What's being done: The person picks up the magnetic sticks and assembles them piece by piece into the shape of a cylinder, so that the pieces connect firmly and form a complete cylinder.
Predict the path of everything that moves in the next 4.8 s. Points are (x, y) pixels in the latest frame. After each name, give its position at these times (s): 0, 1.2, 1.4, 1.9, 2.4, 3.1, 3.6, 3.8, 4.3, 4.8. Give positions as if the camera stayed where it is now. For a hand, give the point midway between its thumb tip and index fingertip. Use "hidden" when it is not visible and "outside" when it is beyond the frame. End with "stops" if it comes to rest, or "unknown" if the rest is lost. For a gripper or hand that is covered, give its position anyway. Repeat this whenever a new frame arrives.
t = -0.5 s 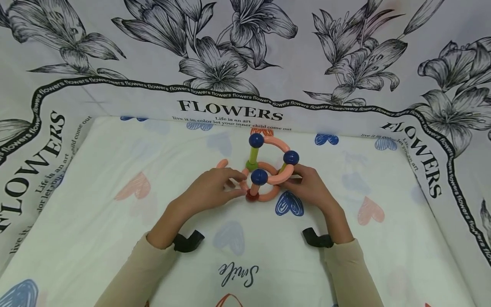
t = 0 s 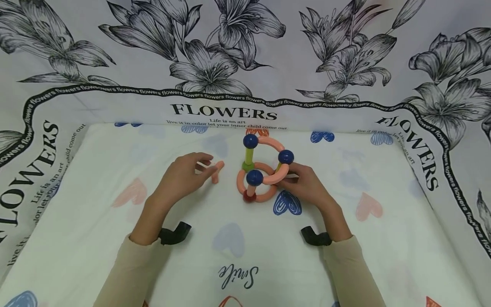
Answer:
curved pink magnetic stick: (217, 171) (218, 172) (218, 172) (216, 170) (220, 164) (236, 161) (239, 160) stops
left hand: (210, 164) (215, 170) (214, 170) (212, 166) (216, 160) (230, 153) (232, 153) (233, 153) (235, 154) (221, 166)

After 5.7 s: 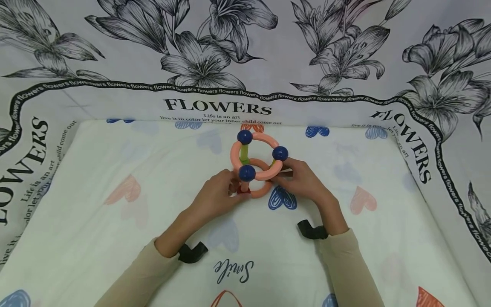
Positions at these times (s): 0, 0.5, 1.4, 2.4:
curved pink magnetic stick: (235, 154) (231, 141) stops
left hand: (241, 193) (230, 184) stops
right hand: (264, 174) (257, 179) stops

